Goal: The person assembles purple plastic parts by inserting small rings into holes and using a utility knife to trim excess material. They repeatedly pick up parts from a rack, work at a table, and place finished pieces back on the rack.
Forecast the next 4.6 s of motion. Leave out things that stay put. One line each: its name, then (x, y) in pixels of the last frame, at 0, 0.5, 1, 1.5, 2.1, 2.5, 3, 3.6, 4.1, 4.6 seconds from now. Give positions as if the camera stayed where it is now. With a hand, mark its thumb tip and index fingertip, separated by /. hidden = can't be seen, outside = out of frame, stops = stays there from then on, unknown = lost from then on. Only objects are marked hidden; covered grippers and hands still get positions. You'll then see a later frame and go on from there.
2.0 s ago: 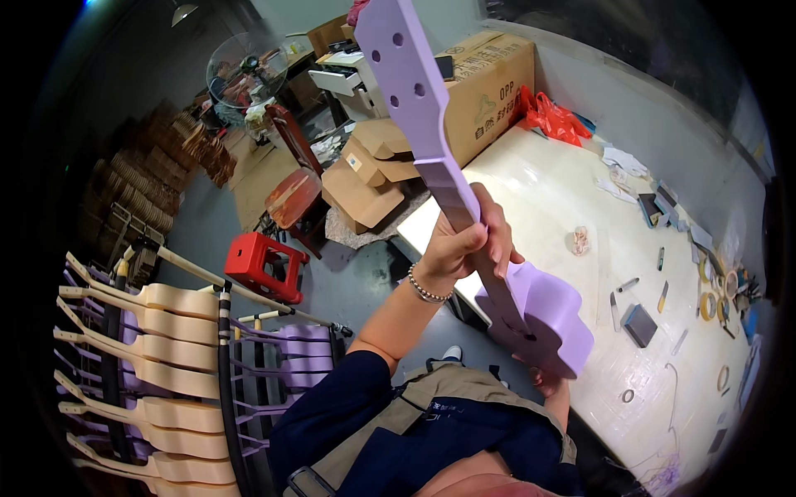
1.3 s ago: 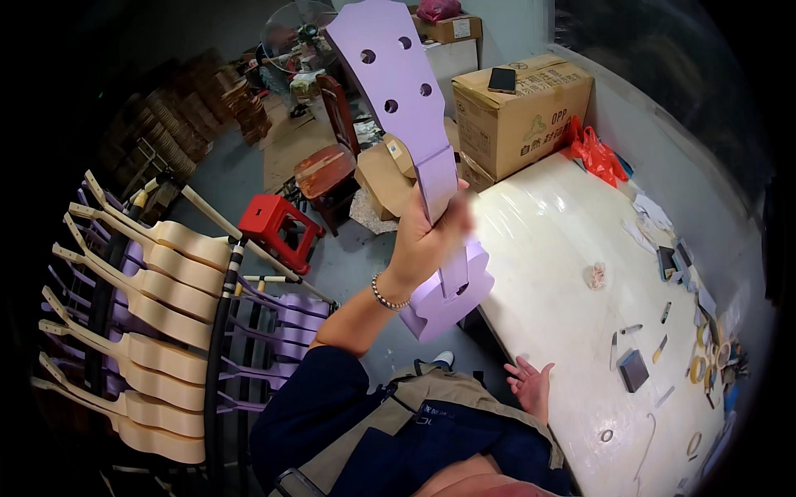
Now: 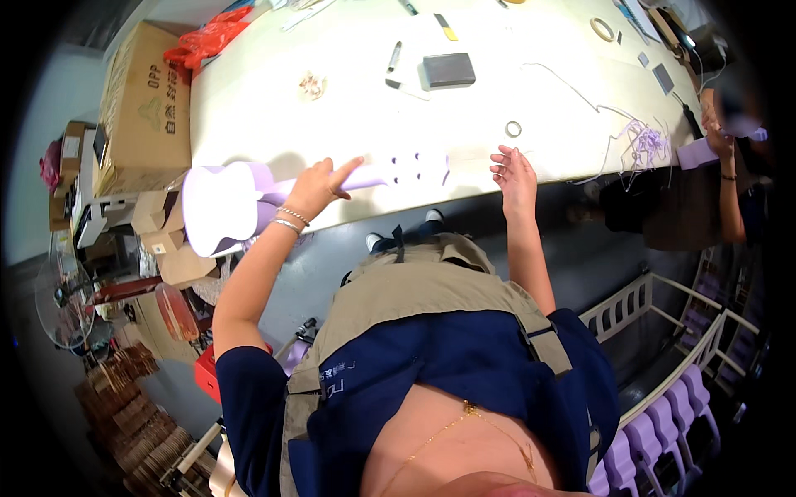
purple ukulele: (267, 195) (295, 177) (300, 165) (323, 158) (323, 147) (330, 146) (330, 145) (328, 144) hidden hidden
yellow-handled utility knife: (445, 27) (446, 27) (455, 81) (462, 161) (450, 158) (450, 159) (452, 160) stops
left hand: (344, 195)/(358, 161) (374, 183)/(376, 150) (400, 169)/(394, 132) (443, 174)/(446, 142) (439, 168)/(446, 142) stops
right hand: (514, 149)/(495, 148) (455, 30)/(463, 36) (479, 49)/(476, 49) (468, 185)/(469, 169) (454, 182)/(452, 164) (453, 181)/(450, 163) (456, 179)/(447, 164) stops

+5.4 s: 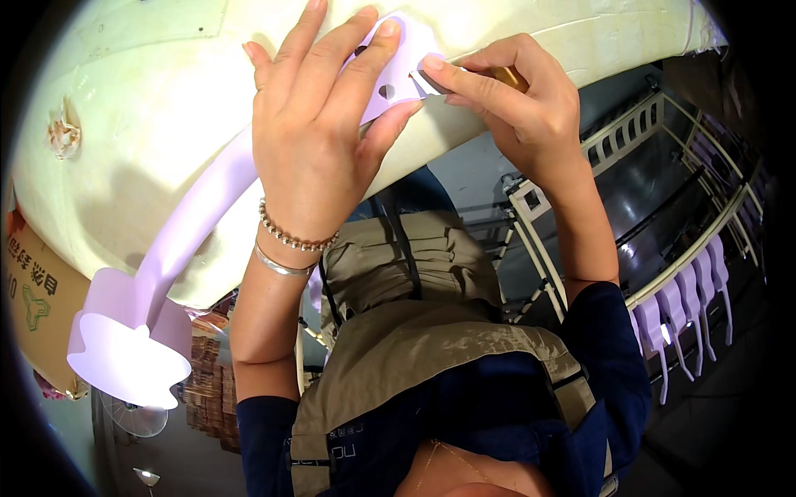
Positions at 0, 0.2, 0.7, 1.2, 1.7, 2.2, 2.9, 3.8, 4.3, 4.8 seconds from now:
purple ukulele: hidden hidden (152, 280) (155, 281) (158, 283) (160, 263) hidden outside stops
right hand: (465, 86)/(436, 73) (468, 86)/(434, 72) (472, 81)/(429, 68) (468, 79)/(430, 69) outside (500, 14)/(431, 10) (422, 302)/(226, 165) unknown

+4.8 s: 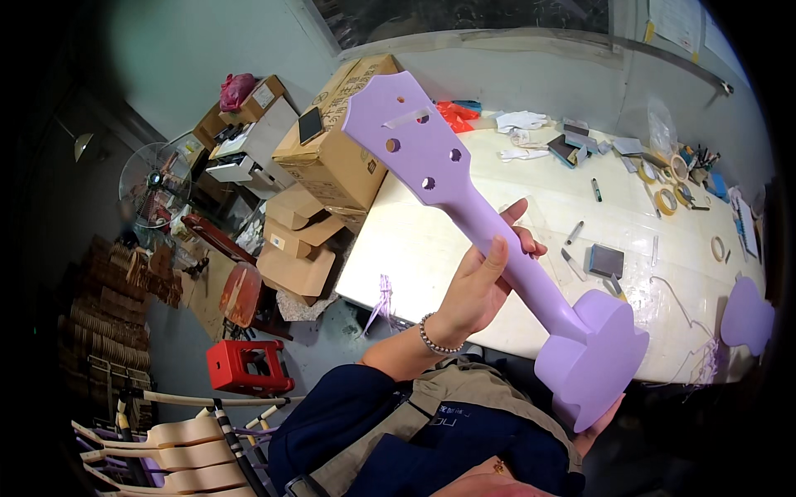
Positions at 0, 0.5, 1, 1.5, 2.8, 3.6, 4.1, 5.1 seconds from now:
purple ukulele: (557, 317) (541, 312) (472, 217) (451, 265) (500, 273) (504, 273) stops
yellow-handled utility knife: (616, 288) (616, 288) (616, 288) (620, 288) (574, 336) (569, 334) stops
left hand: (496, 232)/(521, 208) (479, 228)/(504, 208) (440, 80)/(438, 88) (502, 309)/(512, 289) (560, 334)/(574, 314) (564, 335)/(575, 311) (567, 337)/(575, 304) (567, 336)/(575, 303)

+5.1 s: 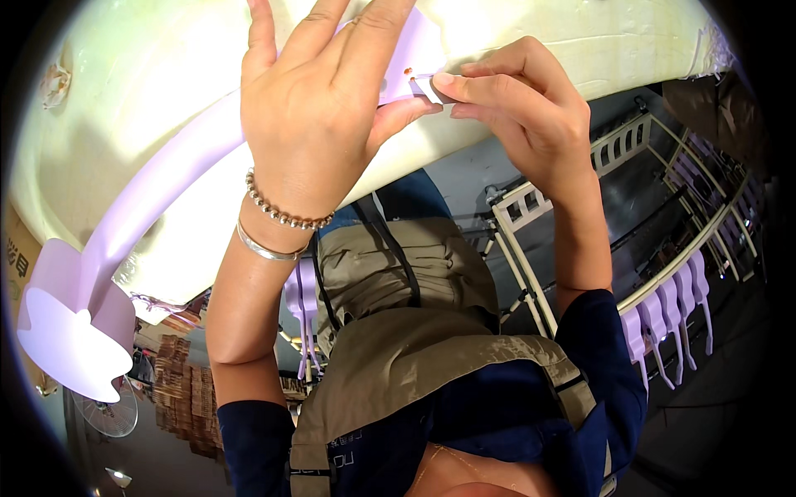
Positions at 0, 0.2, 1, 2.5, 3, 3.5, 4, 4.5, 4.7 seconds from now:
purple ukulele: (97, 267) (95, 267) (95, 266) hidden (135, 50) (267, 39) (552, 168) (532, 336) (485, 383)
yellow-handled utility knife: (460, 89) (458, 90) (455, 88) outside stops
right hand: (472, 95)/(447, 82) (454, 98)/(449, 84) (449, 101)/(443, 88) (557, 38)/outside (581, 42)/outside (634, 120)/(585, 66) (609, 419)/(698, 416) (549, 414)/(560, 410) (499, 431)/(500, 427)

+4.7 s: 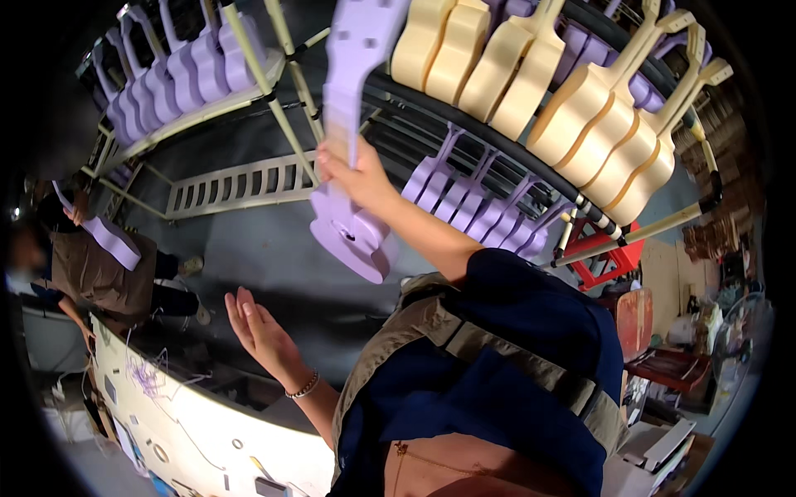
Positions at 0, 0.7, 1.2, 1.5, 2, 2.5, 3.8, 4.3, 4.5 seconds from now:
purple ukulele: (341, 193) (314, 40) outside outside (318, 3) stops
pair of purple ukuleles: (438, 176) (438, 176) (438, 176) (438, 176) (438, 176) (438, 176) (297, 246) (162, 415) (173, 447)
left hand: (243, 307)/(231, 295) (257, 259)/(251, 252) (229, 223)/(227, 223) (229, 212)/(228, 214) (239, 210)/(239, 213) (347, 305)/(343, 304) (380, 343)/(383, 347) (382, 382)/(388, 380) (389, 367)/(392, 363)
right hand: (320, 157)/(322, 146) outside outside outside outside (416, 210)/(421, 207) (323, 165)/(324, 175) (158, 336)/(162, 350) (161, 383)/(169, 392)

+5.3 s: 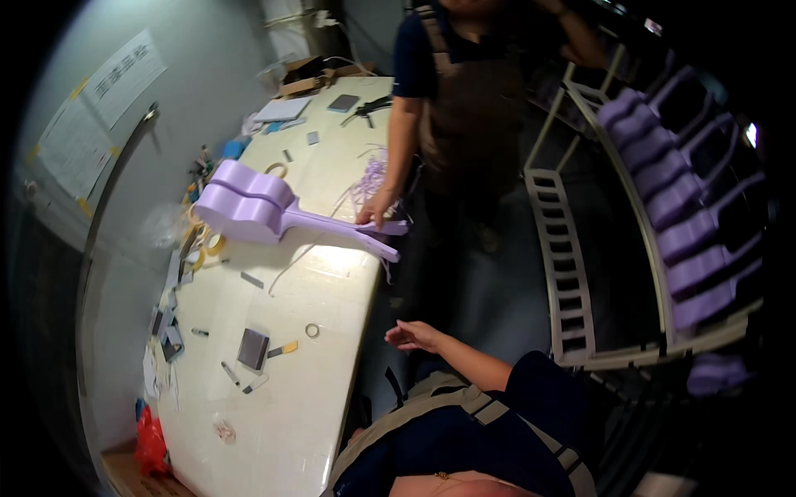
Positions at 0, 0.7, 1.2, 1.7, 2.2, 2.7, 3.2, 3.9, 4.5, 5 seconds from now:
purple ukulele: (631, 479) (631, 479) outside outside (383, 458) (295, 456) (286, 462) (264, 477) (288, 482) (285, 474)
left hand: (371, 421)/(371, 418) (380, 425)/(382, 422) (378, 480)/(375, 474) (461, 479)/(461, 463) (344, 496)/(359, 482) outside outside outside outside outside
right hand: (397, 322)/(386, 333) (506, 494)/(503, 495) outside (537, 486)/(549, 484) (482, 482)/(511, 433) (372, 375)/(351, 387) (325, 358)/(316, 377) (308, 365)/(299, 390) (321, 378)/(325, 389) (331, 401)/(319, 385)

